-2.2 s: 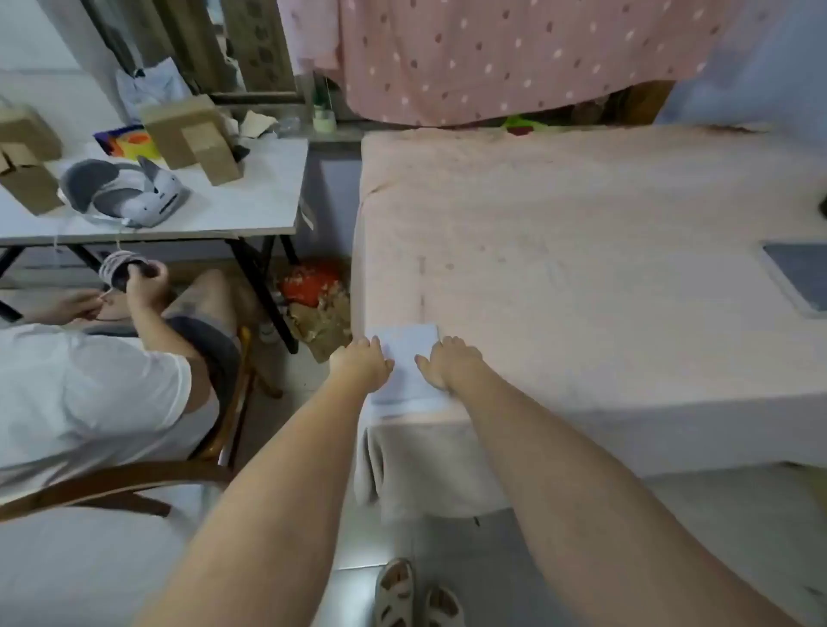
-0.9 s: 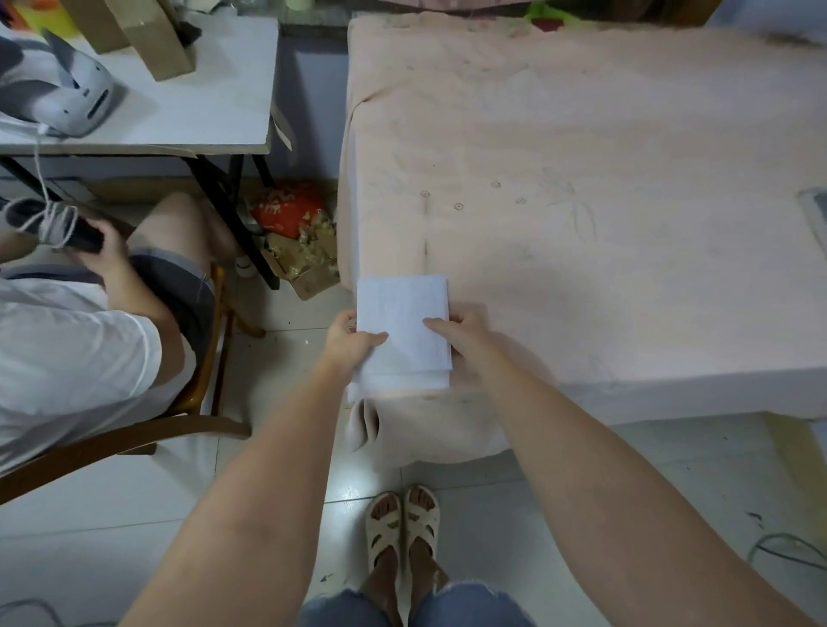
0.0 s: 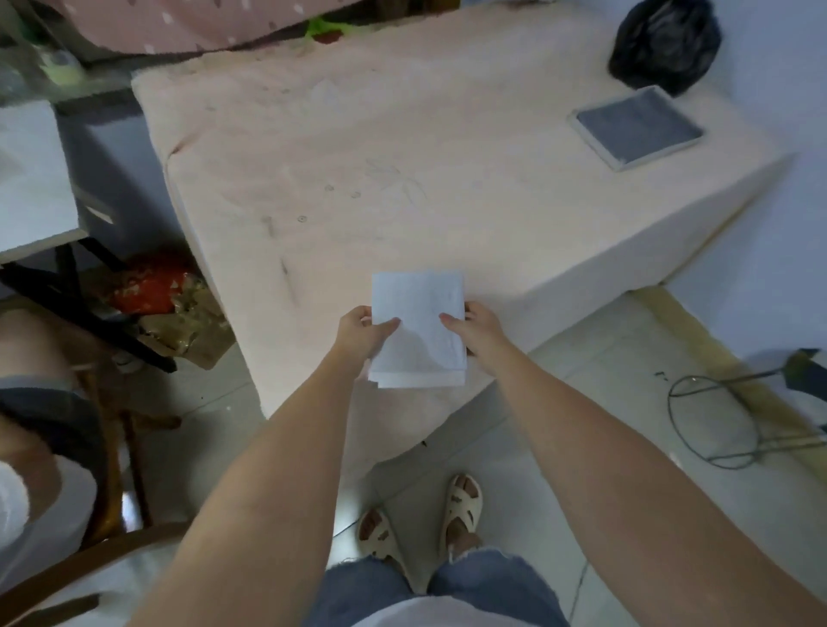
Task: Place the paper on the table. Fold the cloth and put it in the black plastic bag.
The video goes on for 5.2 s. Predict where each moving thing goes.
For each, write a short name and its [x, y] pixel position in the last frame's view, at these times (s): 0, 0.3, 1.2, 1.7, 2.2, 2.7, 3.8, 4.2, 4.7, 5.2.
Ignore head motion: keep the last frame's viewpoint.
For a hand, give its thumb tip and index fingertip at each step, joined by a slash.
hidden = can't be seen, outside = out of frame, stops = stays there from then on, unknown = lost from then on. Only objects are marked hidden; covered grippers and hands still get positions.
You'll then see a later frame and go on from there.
folded white paper: [417, 328] [500, 315] [701, 297] [744, 246] [745, 199] [723, 156] [563, 153] [554, 160] [552, 150] [562, 150]
left hand: [399, 319]/[385, 319] [490, 303]/[476, 299] [701, 277]/[684, 270] [743, 226]/[740, 220] [746, 178]/[736, 176] [724, 138]/[709, 141] [560, 143]/[551, 147] [550, 148]/[533, 158] [558, 148]/[537, 137] [574, 150]/[548, 146]
right hand: [440, 315]/[447, 314] [529, 306]/[532, 305] [740, 293]/[748, 295] [782, 242]/[778, 249] [785, 188]/[779, 196] [764, 139]/[755, 144] [585, 131]/[585, 131] [577, 139]/[576, 133] [577, 144]/[559, 134] [584, 144]/[569, 129]

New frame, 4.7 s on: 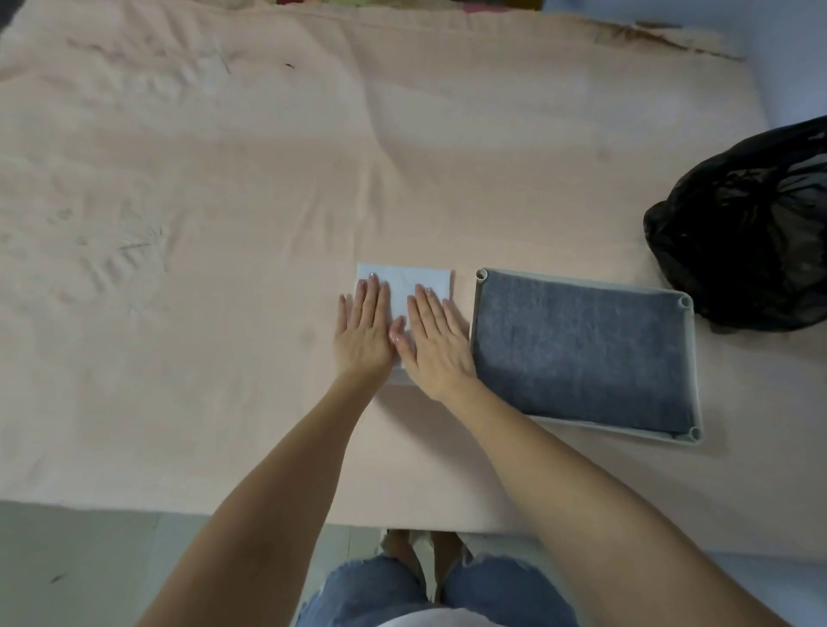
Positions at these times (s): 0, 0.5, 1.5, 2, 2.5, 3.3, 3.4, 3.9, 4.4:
gray cloth: [583, 353] [583, 353] [583, 353] [583, 353] [583, 353] [547, 352] [548, 351] [556, 333] [551, 336]
left hand: [394, 315]/[377, 280] [382, 341]/[368, 307] [508, 384]/[493, 339] [513, 405]/[484, 360] [559, 407]/[561, 372] [676, 353]/[632, 337] [657, 350]/[631, 338] [561, 347]/[546, 340] [561, 339]/[549, 295]
right hand: [397, 332]/[415, 292] [400, 341]/[416, 299] [657, 410]/[702, 384] [663, 408]/[703, 383] [675, 420]/[681, 402] [650, 417]/[666, 416] [646, 413]/[662, 407] [597, 395]/[599, 354] [571, 398]/[570, 355]

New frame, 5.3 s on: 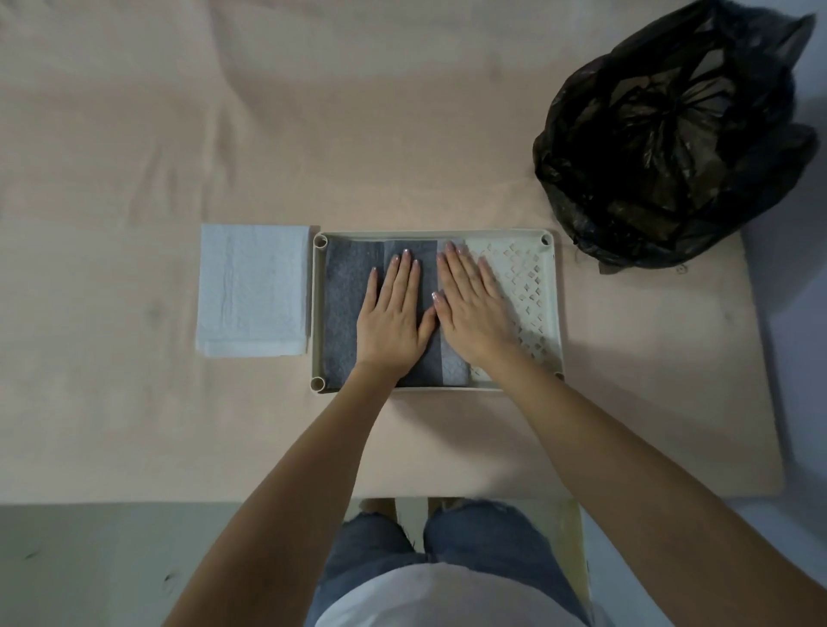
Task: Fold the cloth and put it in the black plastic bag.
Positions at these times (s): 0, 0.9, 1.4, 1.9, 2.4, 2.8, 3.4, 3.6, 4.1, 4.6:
gray cloth: [423, 295] [416, 314] [409, 315] [421, 311] [395, 303] [405, 314] [413, 312] [428, 310] [444, 313] [442, 311]
left hand: [433, 303]/[410, 263] [418, 302]/[400, 249] [418, 349]/[412, 285] [426, 370]/[419, 299] [343, 282]/[340, 264] [366, 298]/[325, 266] [371, 271]/[356, 280] [414, 271]/[397, 272] [439, 321]/[430, 272] [450, 315]/[439, 259]
right hand: [438, 292]/[449, 248] [437, 300]/[444, 251] [434, 347]/[439, 289] [443, 368]/[445, 299] [371, 352]/[385, 336] [362, 352]/[373, 342] [357, 344]/[375, 349] [405, 343]/[420, 365] [441, 357]/[461, 353] [429, 348]/[447, 273]

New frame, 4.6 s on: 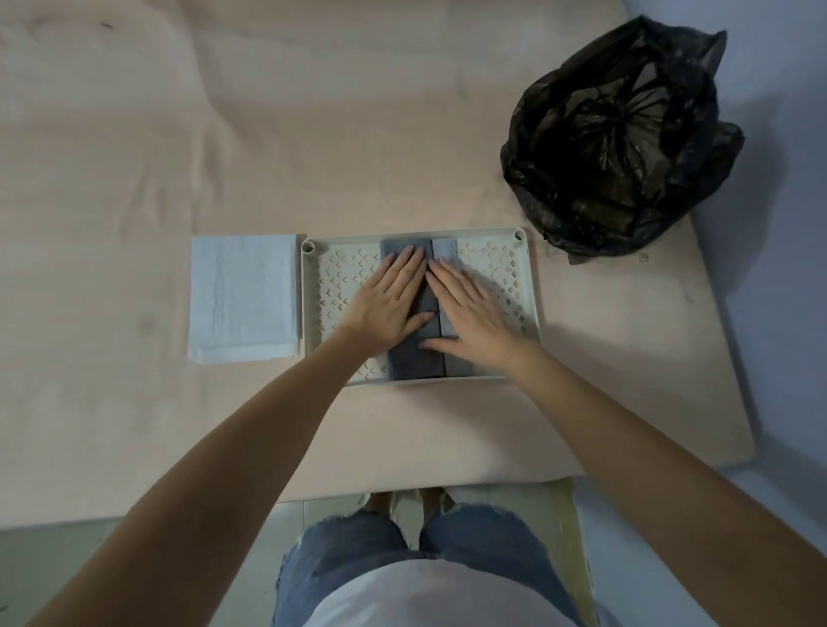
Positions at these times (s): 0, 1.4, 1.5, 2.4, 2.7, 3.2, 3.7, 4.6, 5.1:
left hand: [434, 309]/[420, 258] [422, 346]/[403, 272] [422, 345]/[405, 276] [400, 309]/[381, 297] [407, 310]/[389, 298] [377, 266]/[389, 281] [376, 249]/[388, 283] [385, 259]/[388, 290] [409, 302]/[391, 291]
right hand: [417, 342]/[429, 270] [425, 327]/[422, 257] [425, 337]/[415, 276] [450, 294]/[461, 290] [452, 303]/[461, 306] [478, 253]/[456, 281] [462, 246]/[445, 278] [452, 249]/[439, 286] [446, 310]/[450, 294]

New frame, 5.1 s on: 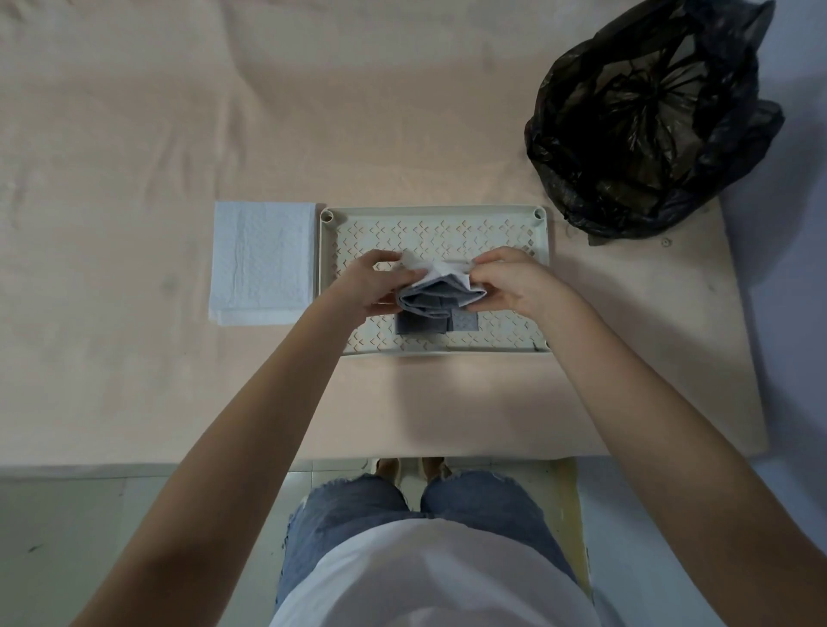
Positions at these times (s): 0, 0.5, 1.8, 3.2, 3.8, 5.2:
gray cloth: [437, 292] [436, 297] [425, 271] [427, 274] [429, 269] [453, 253]
left hand: [424, 273]/[407, 263] [422, 300]/[412, 266] [423, 286]/[411, 236] [430, 316]/[416, 256] [429, 278]/[415, 239] [436, 250]/[422, 246]
right hand: [461, 284]/[466, 269] [452, 308]/[467, 275] [429, 316]/[420, 270] [436, 281]/[447, 239] [435, 282]/[447, 242] [473, 260]/[477, 258]

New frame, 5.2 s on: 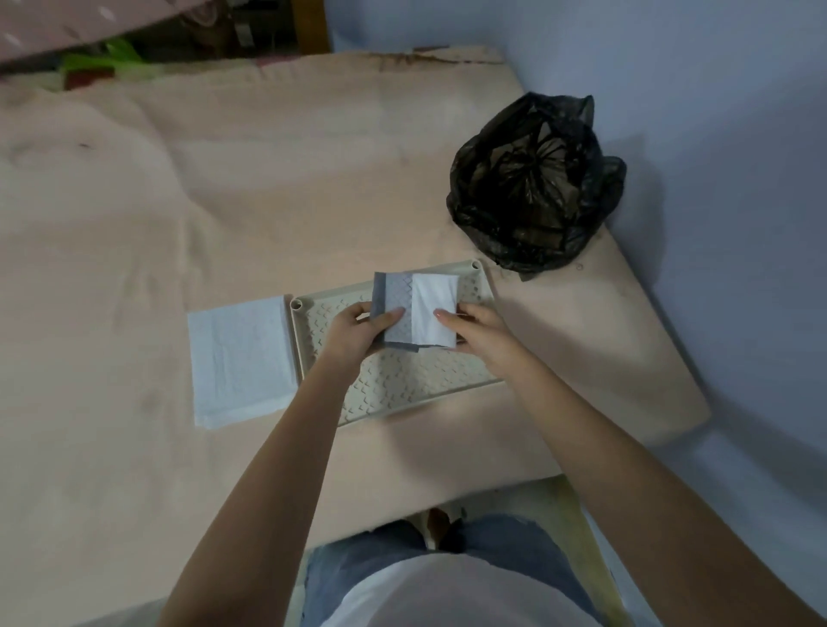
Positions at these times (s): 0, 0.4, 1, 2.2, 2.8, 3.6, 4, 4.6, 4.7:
gray cloth: [416, 310] [475, 290] [521, 199] [522, 214] [523, 213] [523, 198] [527, 219] stops
black plastic bag: [532, 182] [532, 182] [532, 182] [532, 182] [532, 182] [532, 182] [529, 195] [532, 202] [533, 201]
left hand: [401, 311]/[388, 310] [453, 290]/[448, 293] [499, 190]/[485, 180] [521, 221]/[521, 195] [521, 226]/[518, 195] [513, 241]/[515, 205] [528, 232]/[514, 200] [443, 190]/[429, 178] [440, 207]/[427, 199]
right hand: [434, 313]/[437, 311] [496, 295]/[499, 301] [539, 215]/[556, 212] [519, 233]/[528, 208] [521, 229]/[535, 203] [536, 199]/[530, 185] [614, 175]/[612, 194] [609, 209]/[601, 207] [615, 206]/[604, 203]

